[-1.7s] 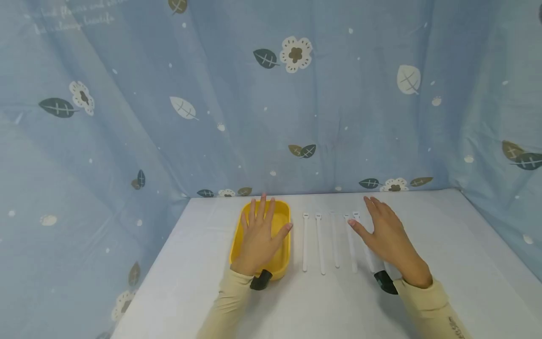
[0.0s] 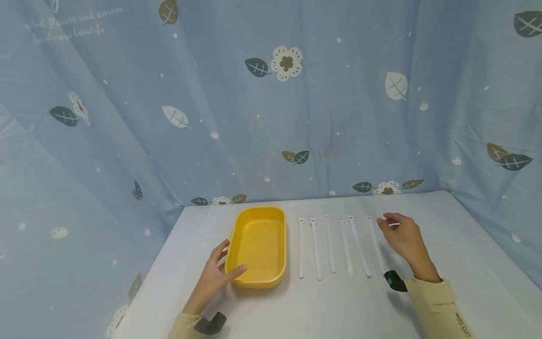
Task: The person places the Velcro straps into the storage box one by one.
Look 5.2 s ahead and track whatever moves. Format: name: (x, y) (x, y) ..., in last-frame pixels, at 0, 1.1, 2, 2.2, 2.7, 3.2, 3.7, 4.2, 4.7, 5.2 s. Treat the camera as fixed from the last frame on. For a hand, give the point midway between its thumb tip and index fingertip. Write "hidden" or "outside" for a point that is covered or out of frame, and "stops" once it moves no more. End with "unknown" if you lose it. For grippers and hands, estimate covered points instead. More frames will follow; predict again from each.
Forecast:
right hand: (383, 219) (383, 231) (381, 243) (381, 245) (379, 248) (378, 248) (378, 247) (380, 247) (375, 245) (371, 243)

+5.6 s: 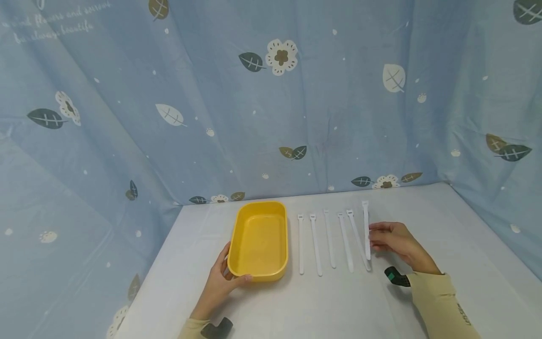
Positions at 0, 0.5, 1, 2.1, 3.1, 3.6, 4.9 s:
white Velcro strap: (367, 231) (366, 229) (362, 228) (338, 224) (315, 220) (303, 217) (271, 218)
right hand: (369, 234) (368, 232) (364, 230) (340, 226) (316, 222) (304, 219) (270, 221)

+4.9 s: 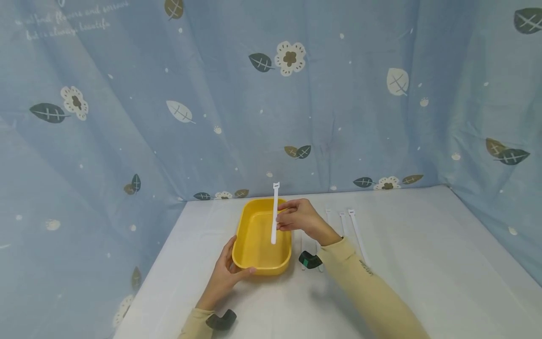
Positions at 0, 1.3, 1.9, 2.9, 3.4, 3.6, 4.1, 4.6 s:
white Velcro strap: (275, 214) (261, 224) (256, 230) (252, 234) (249, 237) stops
right hand: (275, 217) (259, 228) (255, 232) (251, 237) (248, 239) stops

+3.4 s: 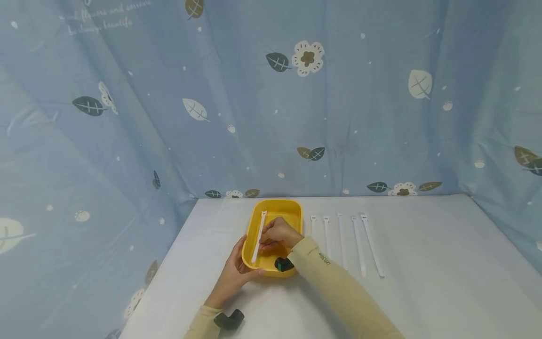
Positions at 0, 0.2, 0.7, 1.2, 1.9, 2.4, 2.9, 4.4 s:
right hand: (258, 240) (257, 240) (257, 240) (257, 240) (258, 238) (260, 231) (275, 220) (366, 209)

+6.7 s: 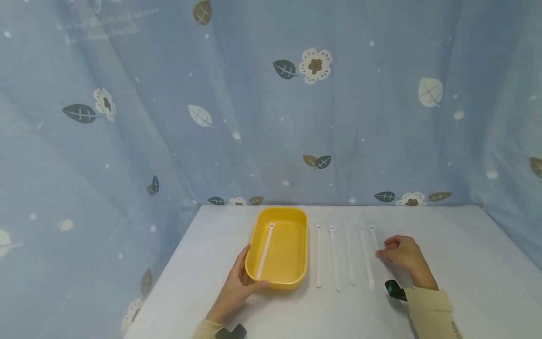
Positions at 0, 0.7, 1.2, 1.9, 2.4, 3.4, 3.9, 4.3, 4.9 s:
white Velcro strap: (380, 256) (380, 256) (381, 256) (382, 258) (384, 259) (381, 257) (376, 251) (371, 247) (361, 244)
right hand: (383, 251) (383, 253) (383, 256) (386, 256) (390, 257) (384, 248) (380, 243) (376, 242) (365, 240)

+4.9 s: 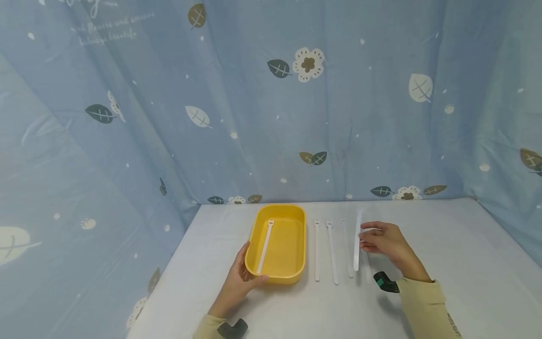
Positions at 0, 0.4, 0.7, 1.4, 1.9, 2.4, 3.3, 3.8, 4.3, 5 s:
white Velcro strap: (357, 238) (349, 234) (342, 230) (321, 224) (307, 223) (294, 224) (280, 231) (275, 236) (273, 240) (271, 244)
right hand: (361, 234) (353, 228) (345, 223) (323, 217) (309, 216) (295, 218) (280, 226) (276, 231) (273, 235) (272, 240)

